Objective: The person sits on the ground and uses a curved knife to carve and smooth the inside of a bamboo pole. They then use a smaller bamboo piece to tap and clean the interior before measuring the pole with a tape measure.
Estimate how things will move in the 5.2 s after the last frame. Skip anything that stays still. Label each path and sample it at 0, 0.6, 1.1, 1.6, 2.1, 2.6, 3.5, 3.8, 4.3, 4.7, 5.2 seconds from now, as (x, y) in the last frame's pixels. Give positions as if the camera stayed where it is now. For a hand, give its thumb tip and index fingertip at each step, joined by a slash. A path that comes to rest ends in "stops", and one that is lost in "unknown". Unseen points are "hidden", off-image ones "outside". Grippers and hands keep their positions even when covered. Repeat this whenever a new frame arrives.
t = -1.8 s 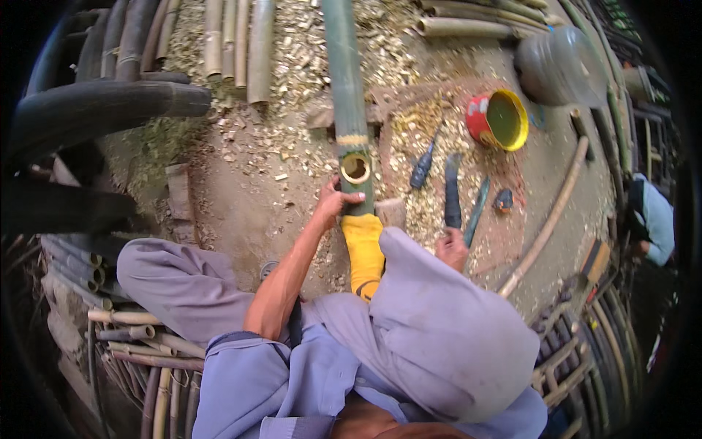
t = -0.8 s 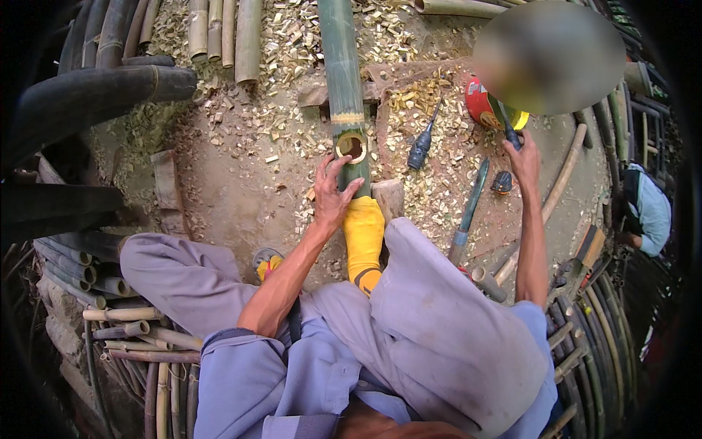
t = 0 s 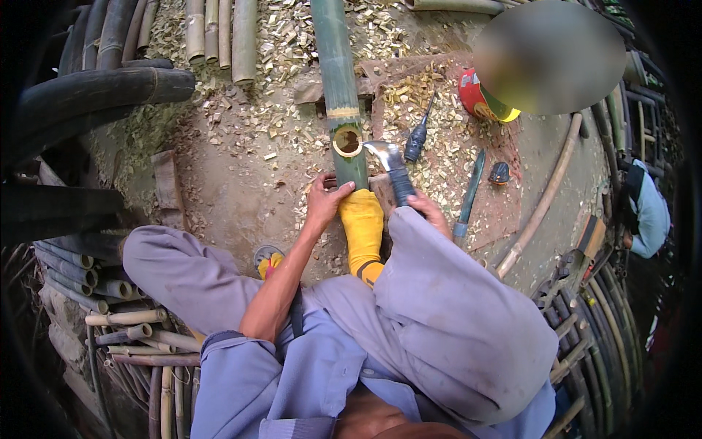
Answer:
curved knife with dark wrapped handle: (398, 176) (369, 185) (503, 121) (478, 133) (372, 171) (383, 170) (387, 186) (378, 186) (394, 144) (390, 126) (444, 116)
left hand: (352, 185)/(335, 176) (353, 183)/(339, 176) (351, 183)/(340, 175) (349, 185)/(351, 176) (351, 184)/(348, 174) (351, 183)/(345, 174) (351, 183)/(348, 173) (350, 184)/(346, 174) (351, 184)/(340, 174) (341, 180)/(323, 163) (342, 168)/(323, 140)
right hand: (413, 196)/(404, 193) (378, 192)/(371, 193) (504, 128)/(497, 126) (480, 151)/(473, 143) (375, 190)/(376, 180) (381, 189)/(387, 178) (393, 203)/(386, 199) (381, 206)/(383, 199) (389, 171)/(397, 156) (383, 144)/(394, 127) (429, 136)/(442, 119)

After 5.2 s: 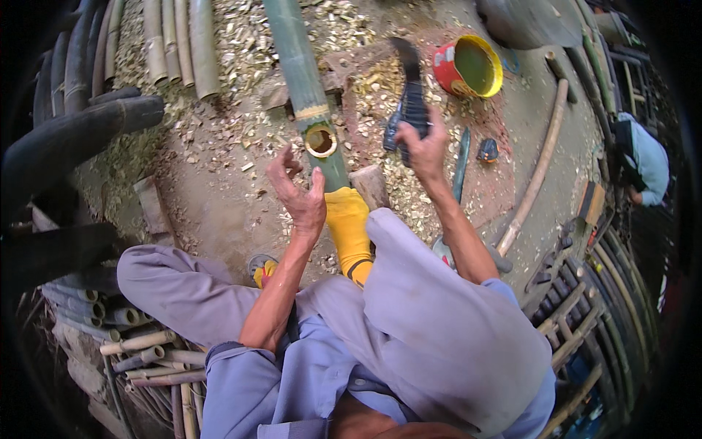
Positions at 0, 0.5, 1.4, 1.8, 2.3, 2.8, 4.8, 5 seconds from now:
curved knife with dark wrapped handle: (414, 99) (375, 161) (369, 154) (342, 188) (353, 147) (364, 140) (256, 157) (258, 182)
left hand: (315, 170)/(290, 146) (378, 152)/(375, 151) (351, 147)/(368, 143) (334, 170)/(344, 179) (342, 135)/(360, 137) (343, 139)/(356, 128) (230, 156)/(234, 142) (241, 192)/(242, 176)
right hand: (400, 123)/(413, 102) (381, 185)/(377, 150) (391, 148)/(356, 143) (347, 207)/(337, 179) (373, 151)/(356, 136) (365, 137)/(361, 134) (265, 179)/(259, 149) (274, 188)/(263, 168)

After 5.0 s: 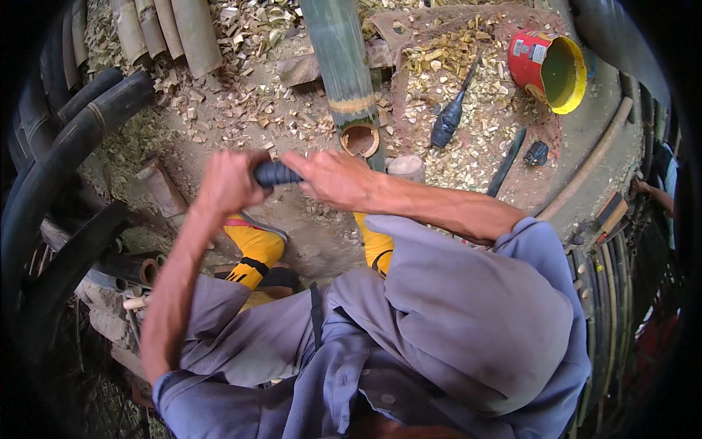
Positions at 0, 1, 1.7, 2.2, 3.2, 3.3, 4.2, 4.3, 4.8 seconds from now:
curved knife with dark wrapped handle: (285, 172) (289, 156) (309, 204) (301, 193) (302, 196) (289, 180) (344, 221) (313, 200) (300, 174)
left hand: (265, 184)/(265, 162) (252, 157)/(259, 142) (303, 222)/(296, 207) (300, 207)/(289, 194) (296, 212)/(286, 195) (280, 197)/(274, 180) (352, 229)/(337, 219) (318, 216)/(305, 205) (277, 188)/(273, 169)
right hand: (305, 183)/(291, 159) (303, 176)/(289, 142) (332, 200)/(317, 191) (317, 184)/(308, 179) (314, 184)/(308, 180) (314, 173)/(302, 165) (352, 203)/(354, 199) (331, 187)/(324, 183) (323, 168)/(307, 158)

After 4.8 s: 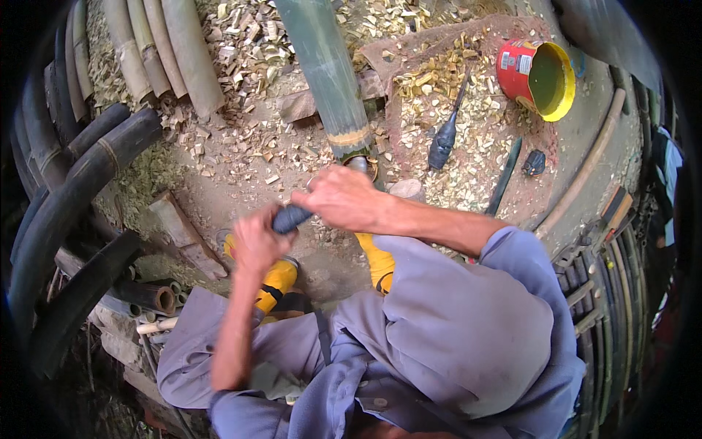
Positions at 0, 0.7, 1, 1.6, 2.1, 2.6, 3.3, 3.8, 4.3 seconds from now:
curved knife with dark wrapped handle: (302, 209) (293, 213) (458, 142) (453, 199) (414, 183) (383, 207) (381, 137) (395, 163) (402, 173)
left hand: (282, 223)/(277, 205) (298, 242)/(287, 234) (422, 267)/(403, 205) (416, 208)/(435, 185) (399, 171)/(418, 169) (381, 185)/(389, 203) (356, 149)/(374, 134) (365, 157)/(390, 145) (422, 218)/(414, 184)
right hand: (323, 201)/(307, 193) (348, 222)/(342, 174) (444, 167)/(450, 129) (466, 209)/(451, 174) (447, 184)/(405, 168) (393, 231)/(387, 193) (385, 144)/(361, 134) (402, 161)/(397, 152) (408, 216)/(405, 175)

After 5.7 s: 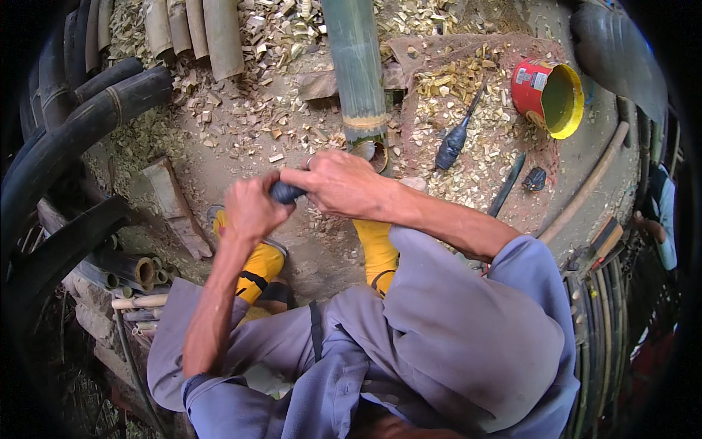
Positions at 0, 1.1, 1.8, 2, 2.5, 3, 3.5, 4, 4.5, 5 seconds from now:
curved knife with dark wrapped handle: (301, 187) (305, 159) (323, 230) (364, 239) (301, 159) (334, 134) (505, 149) (512, 189) (433, 169) (402, 206)
left hand: (291, 201)/(283, 183) (270, 149)/(277, 142) (326, 244)/(318, 227) (372, 247)/(357, 234) (274, 167)/(275, 148) (316, 139)/(311, 125) (436, 253)/(432, 196) (443, 219)/(452, 190) (414, 153)/(436, 153) (394, 182)/(407, 196)
right hand: (311, 189)/(284, 179) (307, 176)/(304, 141) (338, 222)/(326, 217) (365, 234)/(358, 230) (318, 167)/(301, 143) (344, 156)/(347, 127) (488, 161)/(496, 138) (507, 200)/(515, 160) (460, 165)/(419, 155) (405, 231)/(394, 192)

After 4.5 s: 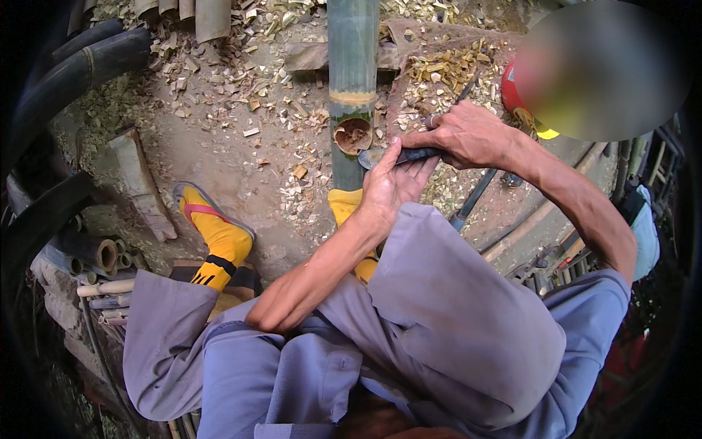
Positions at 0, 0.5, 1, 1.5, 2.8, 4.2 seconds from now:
curved knife with dark wrapped handle: (415, 153) (379, 190) (399, 148) (400, 101) (275, 153) (344, 95)
left hand: (395, 134)/(419, 136) (371, 164)/(384, 179) (394, 133)/(406, 137) (382, 145)/(398, 138) (255, 172)/(254, 145) (300, 66)/(307, 56)
right hand: (443, 150)/(401, 137) (382, 216)/(371, 175) (416, 164)/(405, 130) (400, 119)/(400, 108) (290, 163)/(269, 142) (332, 117)/(342, 71)

